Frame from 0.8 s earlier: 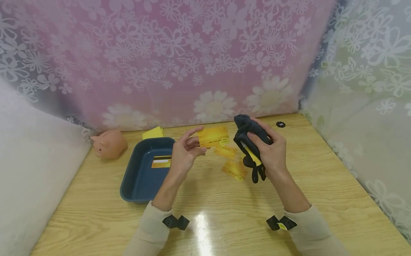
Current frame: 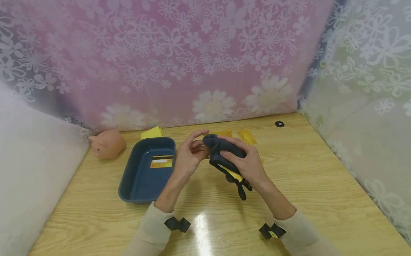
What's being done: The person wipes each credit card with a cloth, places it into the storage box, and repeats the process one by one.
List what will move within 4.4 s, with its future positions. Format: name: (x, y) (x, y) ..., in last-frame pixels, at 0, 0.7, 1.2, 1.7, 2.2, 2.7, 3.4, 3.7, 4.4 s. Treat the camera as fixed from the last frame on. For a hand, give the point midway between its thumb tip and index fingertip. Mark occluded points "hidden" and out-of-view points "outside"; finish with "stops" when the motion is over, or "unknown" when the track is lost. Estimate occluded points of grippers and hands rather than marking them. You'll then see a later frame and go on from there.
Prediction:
dark grey and yellow cloth: (226, 158) (248, 144) (249, 143) (247, 143) (241, 145) (225, 158) (232, 153) (240, 149) (243, 146)
right hand: (225, 144) (248, 128) (251, 126) (249, 127) (243, 131) (224, 143) (232, 138) (240, 133) (243, 130)

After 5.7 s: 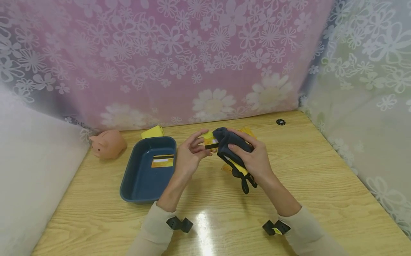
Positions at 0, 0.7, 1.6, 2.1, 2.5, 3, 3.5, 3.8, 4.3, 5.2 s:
dark grey and yellow cloth: (234, 154) (250, 143) (223, 161) (235, 156) (255, 157) (270, 161) (278, 163) (280, 164) (279, 166) (285, 168)
yellow credit card: (211, 141) (214, 137) (212, 141) (210, 144) (203, 146) (162, 148) (157, 159) (161, 160) stops
left hand: (214, 140) (209, 138) (217, 142) (214, 143) (197, 147) (157, 149) (152, 159) (154, 159) (157, 156) (225, 157)
right hand: (233, 137) (250, 126) (221, 146) (233, 140) (253, 141) (268, 144) (278, 146) (279, 146) (279, 149) (286, 151)

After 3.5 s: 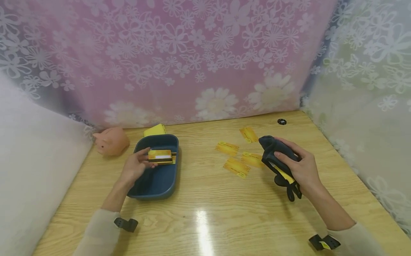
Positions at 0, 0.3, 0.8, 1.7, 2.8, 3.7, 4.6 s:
yellow credit card: (236, 168) (236, 168) (236, 168) (236, 168) (235, 172) (234, 176) (231, 169)
left hand: (154, 156) (157, 157) (159, 154) (227, 155) (234, 169) (231, 171) (231, 163)
right hand: (279, 144) (281, 145) (281, 147) (287, 149) (283, 144) (284, 147) (274, 146)

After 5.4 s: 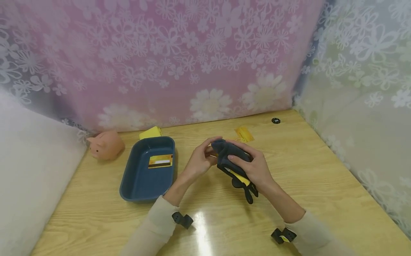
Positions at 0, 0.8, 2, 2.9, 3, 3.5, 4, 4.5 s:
dark grey and yellow cloth: (234, 164) (234, 163) (247, 155) (229, 160) (231, 159) (247, 156) (256, 154) (227, 165)
yellow credit card: hidden (215, 153) (218, 144) (211, 149) (212, 147) (219, 145) stops
left hand: (225, 147) (224, 147) (217, 143) (217, 145) (218, 145) (218, 145) (215, 145) (216, 149)
right hand: (232, 148) (233, 149) (248, 138) (228, 146) (230, 146) (248, 139) (258, 139) (226, 151)

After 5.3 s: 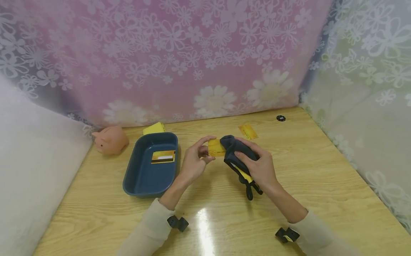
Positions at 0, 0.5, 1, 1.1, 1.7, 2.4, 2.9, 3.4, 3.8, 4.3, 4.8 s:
dark grey and yellow cloth: (240, 160) (257, 156) (251, 156) (250, 156) (253, 154) (244, 156) (236, 159) (225, 165) (230, 164) (249, 158) (253, 158)
right hand: (239, 145) (257, 140) (251, 140) (250, 140) (254, 137) (246, 139) (236, 143) (223, 150) (229, 149) (249, 142) (252, 142)

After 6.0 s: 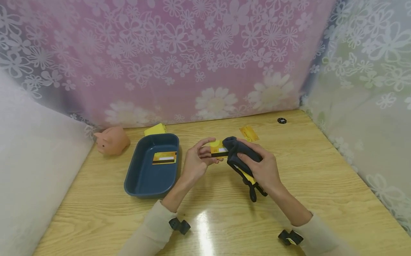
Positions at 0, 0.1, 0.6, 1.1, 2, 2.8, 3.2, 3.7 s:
dark grey and yellow cloth: (243, 161) (247, 160) (260, 157) (240, 162) (238, 165) (267, 159) (273, 157) (272, 157)
yellow credit card: (219, 149) (221, 148) (219, 147) (217, 149) (215, 152) (174, 144) (159, 153) (165, 157)
left hand: (221, 149) (220, 149) (215, 147) (219, 147) (219, 151) (172, 143) (155, 152) (159, 153)
right hand: (242, 147) (246, 146) (260, 141) (240, 147) (235, 150) (268, 143) (274, 142) (274, 141)

